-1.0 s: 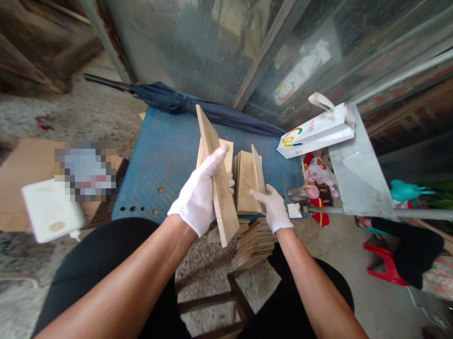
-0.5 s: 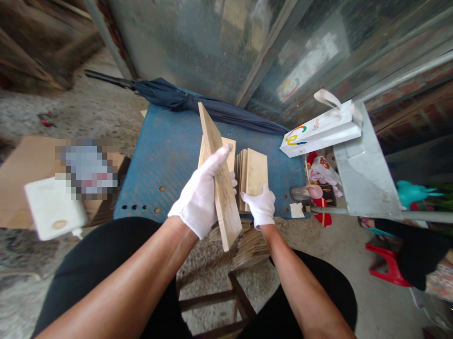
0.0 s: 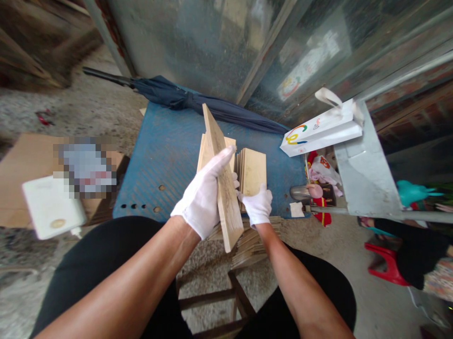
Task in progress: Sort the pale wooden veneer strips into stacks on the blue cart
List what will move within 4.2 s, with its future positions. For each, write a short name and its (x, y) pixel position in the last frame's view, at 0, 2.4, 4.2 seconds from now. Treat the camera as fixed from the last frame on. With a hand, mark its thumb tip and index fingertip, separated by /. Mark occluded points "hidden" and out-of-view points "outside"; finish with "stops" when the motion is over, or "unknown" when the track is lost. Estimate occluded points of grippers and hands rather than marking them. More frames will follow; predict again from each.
pale wooden veneer strip: (223, 179) (257, 179) (254, 181)
left hand: (235, 149)/(236, 153) (273, 237)/(262, 222) (255, 208)/(245, 202)
right hand: (239, 194)/(261, 186) (245, 198)/(265, 188) (232, 232)/(238, 218)

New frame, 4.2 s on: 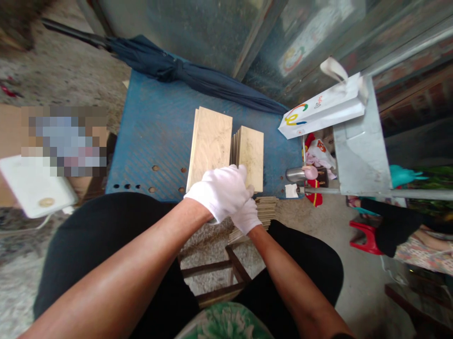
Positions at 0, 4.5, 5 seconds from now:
bunch of pale wooden veneer strips: hidden (289, 314) (263, 246)
left hand: (252, 185)/(242, 181) (273, 234)/(289, 258) (255, 183)/(282, 206)
right hand: (229, 211)/(234, 199) (384, 288)/(334, 231) (291, 144)/(283, 135)

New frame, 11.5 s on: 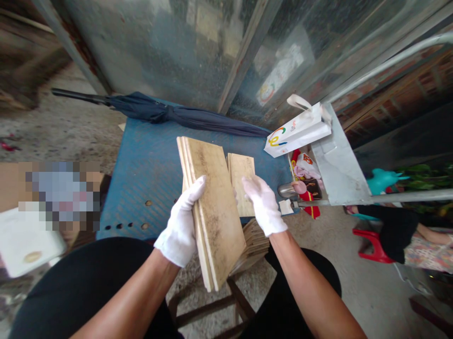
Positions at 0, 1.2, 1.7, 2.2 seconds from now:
bunch of pale wooden veneer strips: (212, 211) (222, 212) (223, 212) (224, 215)
right hand: (242, 180)/(250, 174) (212, 238)/(237, 203) unknown

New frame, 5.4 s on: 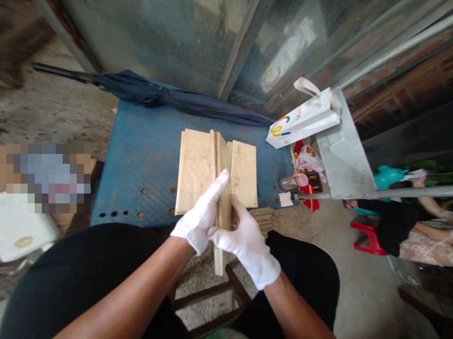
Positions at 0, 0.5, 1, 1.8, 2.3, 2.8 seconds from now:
bunch of pale wooden veneer strips: (222, 201) (215, 201) (216, 196) (213, 193) (216, 194) (247, 195)
pale wooden veneer strip: hidden (226, 202) (246, 194) (244, 173) (244, 174) hidden
right hand: (207, 230)/(224, 195) (215, 228)/(222, 197) (245, 213)/(241, 193) (232, 188)/(253, 180) (246, 186)/(249, 183) (266, 197)/(250, 202)

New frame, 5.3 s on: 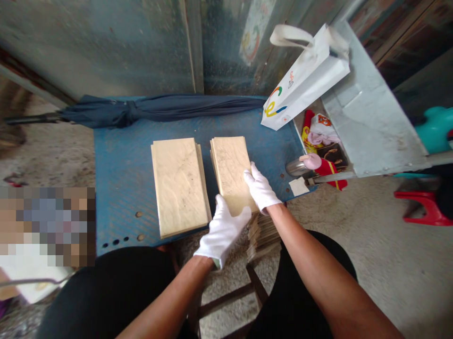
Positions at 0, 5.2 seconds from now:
bunch of pale wooden veneer strips: (233, 174) (239, 191)
left hand: (251, 208)/(216, 197) outside
right hand: (246, 171)/(252, 163) (244, 285)/(246, 295)

